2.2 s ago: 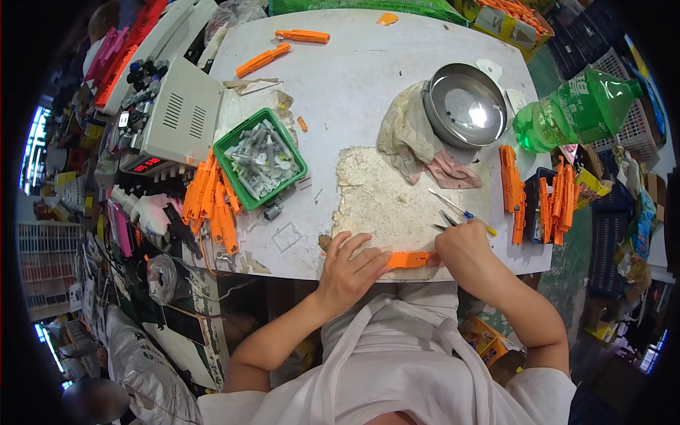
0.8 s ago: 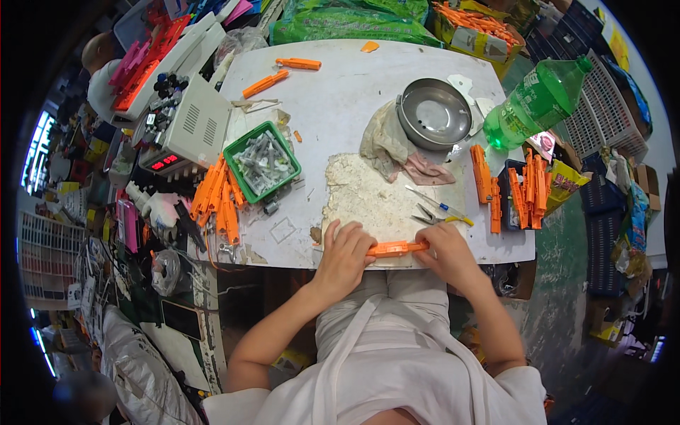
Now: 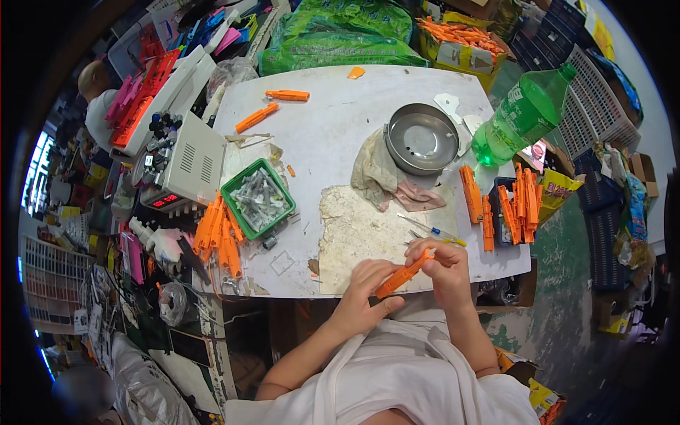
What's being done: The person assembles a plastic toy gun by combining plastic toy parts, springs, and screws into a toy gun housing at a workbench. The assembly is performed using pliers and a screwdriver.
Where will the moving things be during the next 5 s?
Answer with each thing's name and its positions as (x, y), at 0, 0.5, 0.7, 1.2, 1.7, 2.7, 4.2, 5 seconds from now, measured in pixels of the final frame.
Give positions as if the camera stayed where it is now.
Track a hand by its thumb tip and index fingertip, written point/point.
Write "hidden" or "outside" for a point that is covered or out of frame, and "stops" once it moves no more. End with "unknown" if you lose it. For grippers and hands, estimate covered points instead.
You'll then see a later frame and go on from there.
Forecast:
orange plastic toy gun housing: (404, 274) (405, 300) (403, 302) (382, 268) (366, 253) (355, 290) (371, 243) (445, 210)
power test lead with yellow connector: hidden hidden hidden hidden hidden (439, 321) hidden (456, 253)
left hand: (395, 291)/(392, 268) (406, 305)/(412, 294) (405, 303)/(411, 296) (376, 288)/(393, 268) (357, 270)/(379, 245) (351, 300)/(359, 273) (376, 256)/(358, 229) (370, 259)/(357, 230)
right hand: (422, 265)/(412, 261) (423, 268)/(404, 281) (421, 264)/(404, 283) (411, 233)/(390, 237) (468, 291)/(461, 294) (444, 308)/(439, 307) (378, 275)/(390, 269) (435, 244)/(445, 239)

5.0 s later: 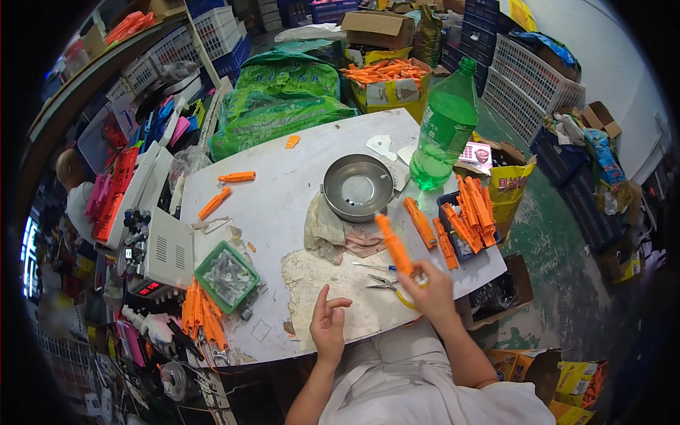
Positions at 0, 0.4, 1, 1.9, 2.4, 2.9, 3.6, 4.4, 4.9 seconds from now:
orange plastic toy gun housing: (394, 245) (417, 229) (411, 229) stops
orange plastic toy gun housing: (215, 202) (215, 202) (215, 202) (225, 197) (287, 255) (332, 279) (311, 300) (348, 321) (352, 324)
small screwdriver with clear and blue handle: (386, 267) (386, 267) (386, 267) (386, 267) (386, 267) (386, 267) (386, 267) (387, 305) (392, 308)
power test lead with yellow connector: (421, 280) (418, 294) (414, 315) (416, 320) (366, 290) (402, 308) (444, 326) hidden hidden
left hand: (338, 309)/(322, 286) (346, 306)/(339, 288) (304, 307)/(297, 292) (217, 205)/(214, 201) (298, 265)/(276, 240) (342, 287)/(312, 269) (314, 303)/(310, 285) (349, 329)/(349, 308) (355, 338)/(354, 313)
right hand: (397, 279)/(406, 271) (417, 256)/(428, 245) (394, 314)/(393, 311) (393, 325)/(402, 320) (342, 296)/(354, 280) (348, 313)/(358, 303) (426, 323)/(423, 318) (390, 306)/(385, 306) (399, 305)/(389, 314)

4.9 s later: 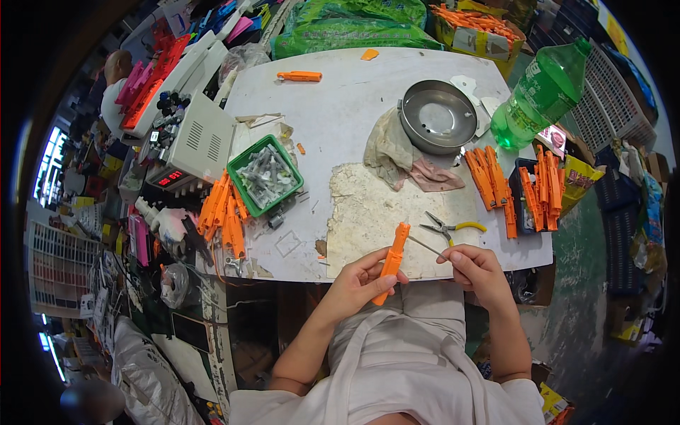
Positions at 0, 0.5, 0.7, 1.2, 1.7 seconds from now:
small screwdriver with clear and blue handle: (444, 257) (448, 266) (444, 272) (445, 280) (444, 285)
right hand: (451, 256)/(436, 263) (449, 270)/(442, 259) (447, 274)/(436, 271) (448, 280)/(433, 284) (445, 296)/(437, 281)

